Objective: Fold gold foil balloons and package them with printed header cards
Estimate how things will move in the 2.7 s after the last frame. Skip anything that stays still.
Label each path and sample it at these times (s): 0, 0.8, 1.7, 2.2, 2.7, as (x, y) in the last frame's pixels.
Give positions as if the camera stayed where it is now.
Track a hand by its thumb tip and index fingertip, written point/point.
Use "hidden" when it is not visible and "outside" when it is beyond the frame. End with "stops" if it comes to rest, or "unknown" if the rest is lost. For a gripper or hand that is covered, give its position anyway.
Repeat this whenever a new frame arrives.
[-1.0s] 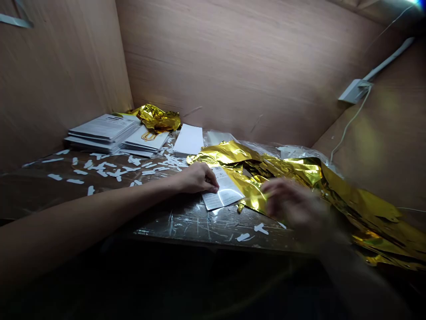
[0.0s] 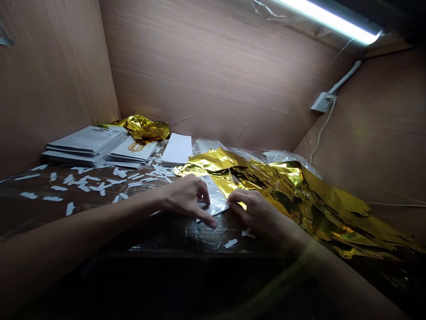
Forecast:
clear packet with printed header card: (212, 196) (208, 200) (210, 200) (129, 145) (129, 150)
left hand: (215, 219)/(210, 209) (193, 211)/(205, 225) (220, 191)/(226, 189) (119, 151)/(117, 146) (109, 152)/(122, 149)

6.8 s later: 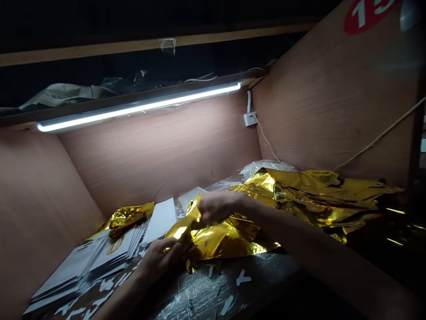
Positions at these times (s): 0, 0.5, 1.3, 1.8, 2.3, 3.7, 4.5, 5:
gold foil balloon: (210, 233) (201, 238) (197, 235) (191, 236) stops
left hand: (182, 244)/(181, 253) (182, 256)/(182, 243) (170, 253)/(167, 264) (171, 250)/(165, 258) (166, 269)/(172, 255) (182, 280)/(183, 255) (158, 295)/(166, 276) (141, 280)/(134, 290)
right hand: (210, 222)/(213, 223) (209, 207)/(202, 206) (207, 202)/(203, 202) (205, 236)/(206, 237) (206, 235)/(211, 236) (207, 237)/(211, 231) stops

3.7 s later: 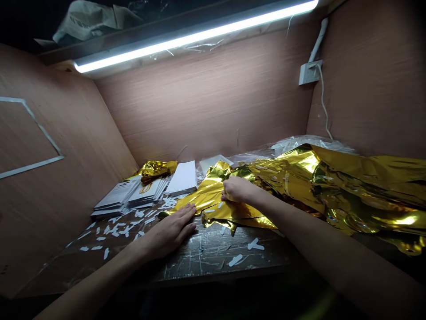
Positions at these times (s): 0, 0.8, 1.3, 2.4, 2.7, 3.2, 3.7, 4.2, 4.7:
gold foil balloon: (208, 195) (207, 196) (206, 195) (207, 196) (206, 195) (206, 195) (207, 193) (210, 191) (215, 189)
left hand: (196, 227)/(198, 208) (175, 231)/(183, 220) (163, 217)/(157, 223) (171, 225)/(180, 220) (165, 223)/(164, 231) (173, 215)/(164, 215) (170, 205)/(170, 196) (188, 209)/(199, 204) unknown
right hand: (222, 200)/(227, 195) (223, 200)/(226, 195) (222, 200)/(225, 193) (222, 200)/(224, 192) (222, 200)/(224, 192) (222, 200)/(225, 193) (222, 200)/(225, 193) (223, 199)/(227, 196) (232, 177)/(233, 169)

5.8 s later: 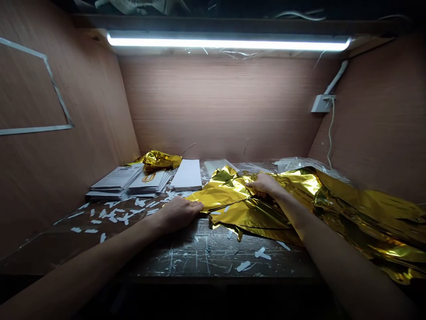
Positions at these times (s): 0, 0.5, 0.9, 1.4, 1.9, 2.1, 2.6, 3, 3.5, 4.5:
gold foil balloon: (221, 192) (221, 190) (217, 191) (212, 191) (218, 190) (212, 191) (212, 194) (216, 190) (212, 194) (221, 190)
left hand: (197, 210)/(202, 212) (197, 209)/(203, 211) (197, 209)/(202, 211) (196, 211)/(200, 215) (198, 212)/(211, 204) (199, 213)/(208, 208) (189, 210)/(203, 207) (193, 193)/(196, 189) (198, 205)/(200, 205) (214, 203)/(220, 203)
right hand: (245, 186)/(252, 188) (243, 176)/(244, 170) (232, 186)/(234, 187) (221, 206)/(210, 202) (218, 209)/(210, 204) (218, 203)/(211, 202) (216, 201)/(214, 203) (217, 203)/(217, 205) unknown

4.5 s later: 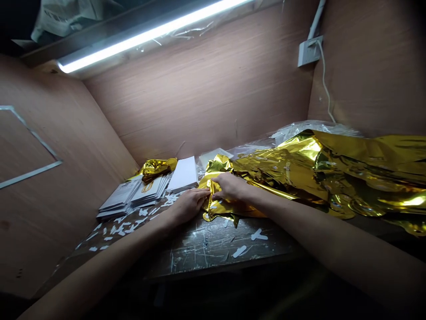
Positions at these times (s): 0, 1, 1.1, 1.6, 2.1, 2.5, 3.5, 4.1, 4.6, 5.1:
gold foil balloon: (212, 182) (202, 187) (201, 187) (201, 185) (209, 183) (208, 183) (207, 184) (204, 191) (202, 190) (196, 191)
left hand: (207, 197)/(215, 195) (202, 206)/(204, 207) (203, 206)/(204, 207) (194, 207)/(202, 207) (197, 200)/(208, 199) (197, 202)/(208, 202) (199, 209)/(209, 209) (195, 216)/(205, 214) (195, 220)/(207, 219) (185, 186)/(186, 173)
right hand: (213, 199)/(212, 185) (203, 187)/(203, 187) (199, 189)/(202, 188) (207, 201)/(204, 204) (205, 204)/(206, 206) (207, 203)/(210, 204) (209, 202)/(206, 204) (206, 196)/(199, 183) (209, 199)/(205, 197) (202, 192)/(199, 189)

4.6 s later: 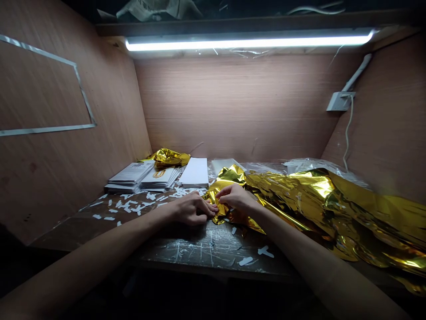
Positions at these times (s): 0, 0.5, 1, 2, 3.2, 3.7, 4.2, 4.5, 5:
left hand: (205, 217)/(218, 220) (206, 183)/(208, 171) (204, 182)/(208, 177) (206, 184)/(210, 177) (205, 184)/(210, 177) (206, 181)/(209, 183) (210, 191)/(210, 185) (207, 186)/(209, 186) (207, 183)/(211, 177)
right hand: (220, 202)/(216, 199) (219, 193)/(216, 190) (216, 196)/(214, 195) (216, 195)/(213, 195) (216, 196)/(213, 195) (215, 196)/(213, 195) (217, 195)/(214, 194) (217, 194)/(214, 193) (220, 197)/(207, 188)

